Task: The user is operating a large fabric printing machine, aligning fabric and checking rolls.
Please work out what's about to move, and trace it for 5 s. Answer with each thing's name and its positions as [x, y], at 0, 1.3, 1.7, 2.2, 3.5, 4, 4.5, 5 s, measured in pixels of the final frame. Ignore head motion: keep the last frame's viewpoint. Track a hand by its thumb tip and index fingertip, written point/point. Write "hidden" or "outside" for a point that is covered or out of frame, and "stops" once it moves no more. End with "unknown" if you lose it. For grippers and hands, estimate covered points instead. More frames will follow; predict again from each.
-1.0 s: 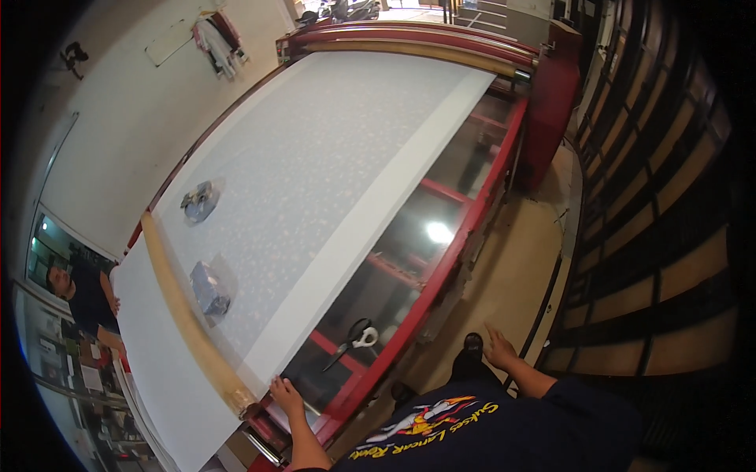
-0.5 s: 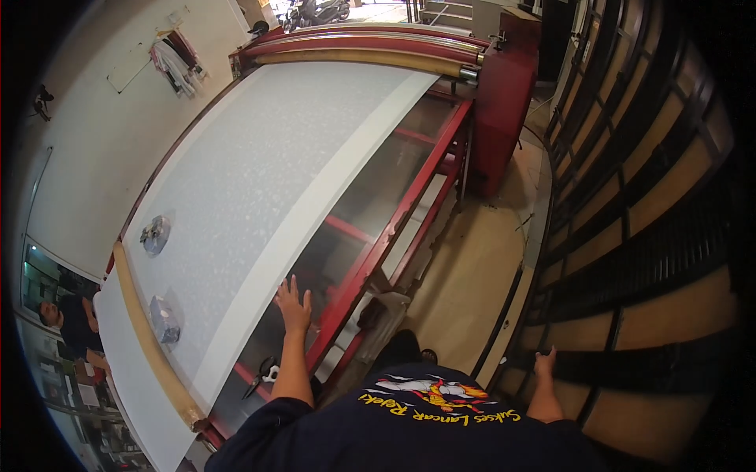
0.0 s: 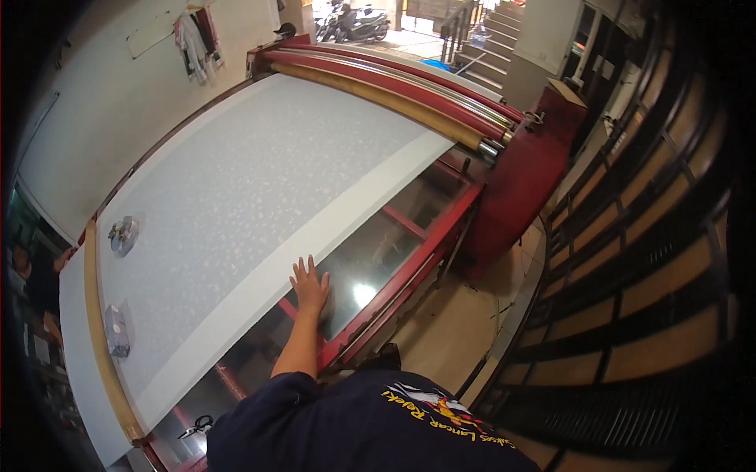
right hand: [474, 411]/[480, 404] [406, 177]/[405, 160] [412, 173]/[414, 158] [411, 186]/[411, 170] [328, 295]/[317, 264] [285, 345]/[271, 317] [260, 343]/[253, 314] [263, 321]/[260, 315]

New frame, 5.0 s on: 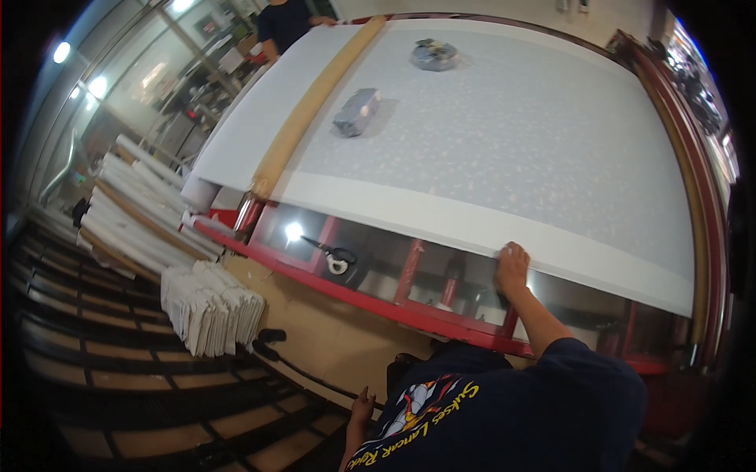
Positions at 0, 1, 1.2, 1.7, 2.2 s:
black and white handled scissors: [333, 255] [333, 250] [336, 250] [354, 250] [348, 252]
left hand: [375, 395]/[366, 387] [297, 397]/[293, 394] [287, 375]/[285, 372] [232, 285]/[231, 280] [224, 216]/[225, 214]
right hand: [501, 259]/[503, 252] [355, 262]/[362, 242] [356, 262]/[365, 243] [374, 265]/[382, 246] [334, 241]/[355, 234]

